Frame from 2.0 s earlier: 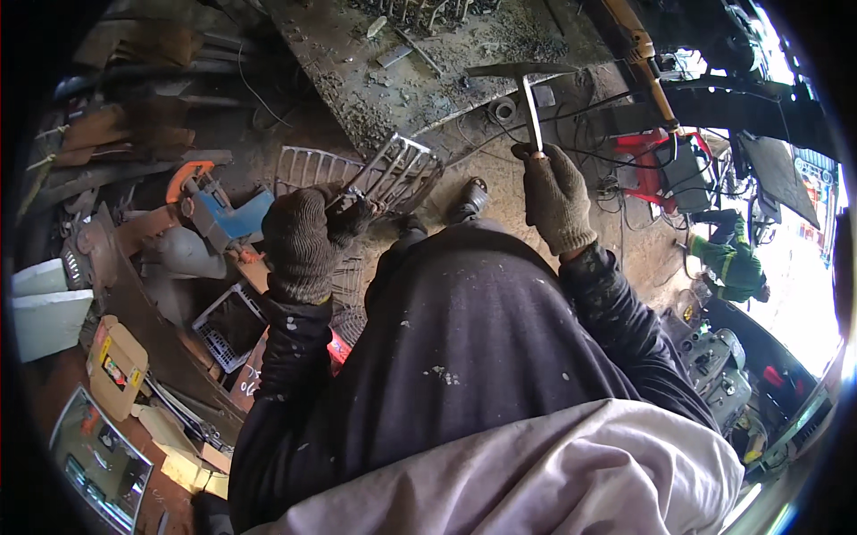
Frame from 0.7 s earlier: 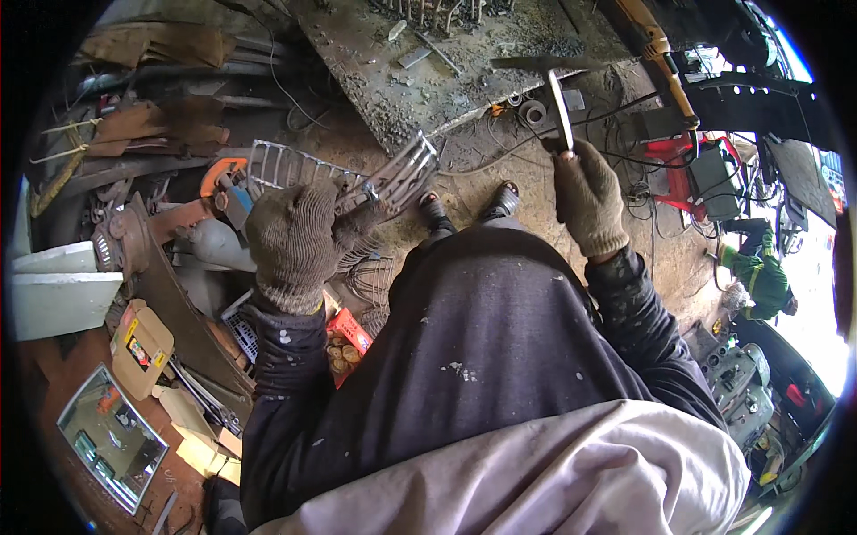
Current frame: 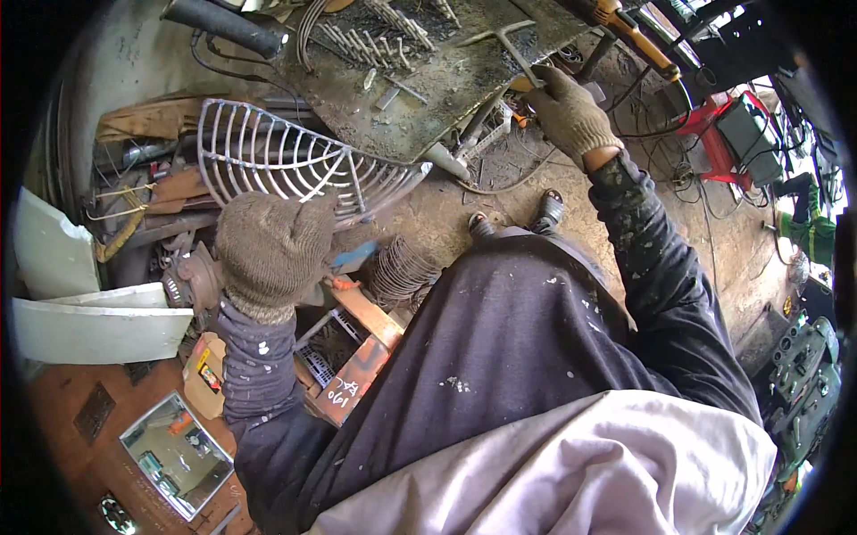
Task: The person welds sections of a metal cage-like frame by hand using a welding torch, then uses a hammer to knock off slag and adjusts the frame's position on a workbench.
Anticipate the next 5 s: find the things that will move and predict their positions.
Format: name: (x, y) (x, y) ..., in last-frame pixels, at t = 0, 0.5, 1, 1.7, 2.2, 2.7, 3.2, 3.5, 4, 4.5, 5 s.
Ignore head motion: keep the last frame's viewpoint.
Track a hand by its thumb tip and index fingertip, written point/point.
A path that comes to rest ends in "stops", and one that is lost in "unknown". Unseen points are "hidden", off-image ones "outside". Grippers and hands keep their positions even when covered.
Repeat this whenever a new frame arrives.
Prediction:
curved metal wire cage frame: (305, 163) (332, 132) (348, 126) (340, 138) (327, 167) (301, 146) (303, 146) (318, 149) (342, 141) stops
metal chipping hammer: (520, 63) (525, 66) (536, 79) stops
left hand: (325, 233)/(328, 198) (356, 183)/(359, 154) (383, 172)/(398, 141) (347, 165)/(301, 139) (261, 168)/(261, 150) (233, 194)/(185, 168) (228, 182)/(185, 166) (261, 185)/(217, 160) (293, 167)/(263, 138) (307, 162)/(284, 123) (303, 179)/(282, 153)
right hand: (531, 88)/(536, 75) (544, 100)/(555, 76) (434, 169)/(432, 206) (401, 158)/(396, 208) (388, 201)/(389, 226) (535, 209)/(533, 209) (555, 199)/(553, 201) (554, 197)/(552, 197) (550, 195)/(550, 193) (543, 193)/(543, 189) (541, 193)/(541, 190)

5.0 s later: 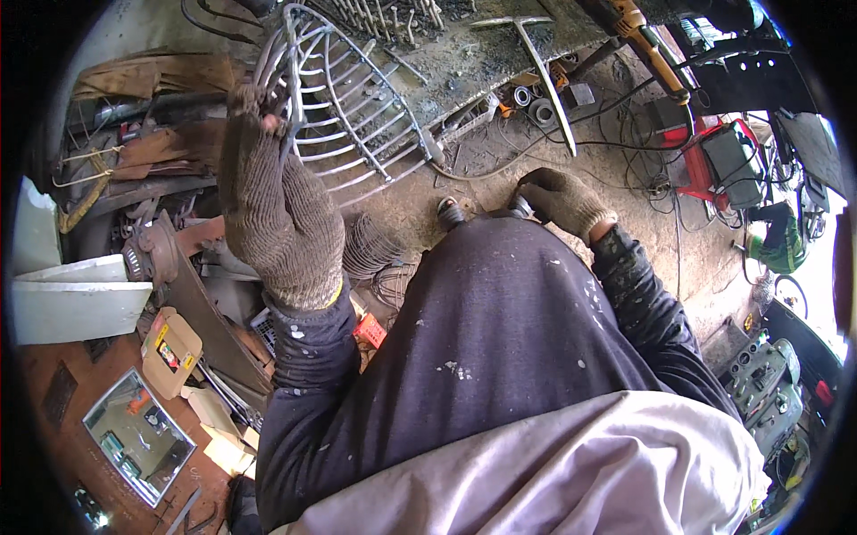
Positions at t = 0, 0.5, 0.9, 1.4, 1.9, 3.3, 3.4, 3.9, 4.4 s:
curved metal wire cage frame: (341, 110) (319, 118) (321, 122) (322, 116) (338, 135) (313, 111) (316, 106) (314, 117) (311, 131)
welding torch with electrode rod: hidden hidden hidden hidden (708, 47) (616, 272) (610, 274) (596, 274) (587, 265)
left hand: (287, 156)/(267, 124) (267, 171)/(234, 162) (237, 167)/(243, 150) (257, 136)/(220, 105) (280, 175)/(221, 162) (324, 158)/(241, 106) (321, 153)/(244, 101) (308, 208)/(262, 159) (297, 241)/(262, 219)
right hand: (527, 191)/(525, 187) (528, 193)/(525, 189) (603, 155)/(593, 145) (717, 48)/(732, 63) (720, 33)/(731, 54) (581, 289)/(604, 251) (574, 289)/(596, 250) (567, 283)/(582, 254) (566, 276)/(579, 249)

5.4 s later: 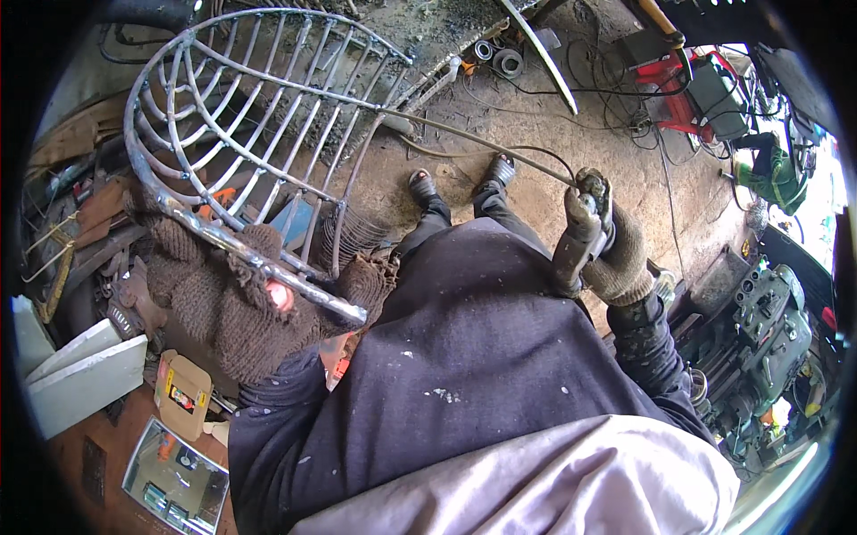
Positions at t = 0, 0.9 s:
left hand: (327, 283)/(235, 272) (304, 278)/(220, 229)

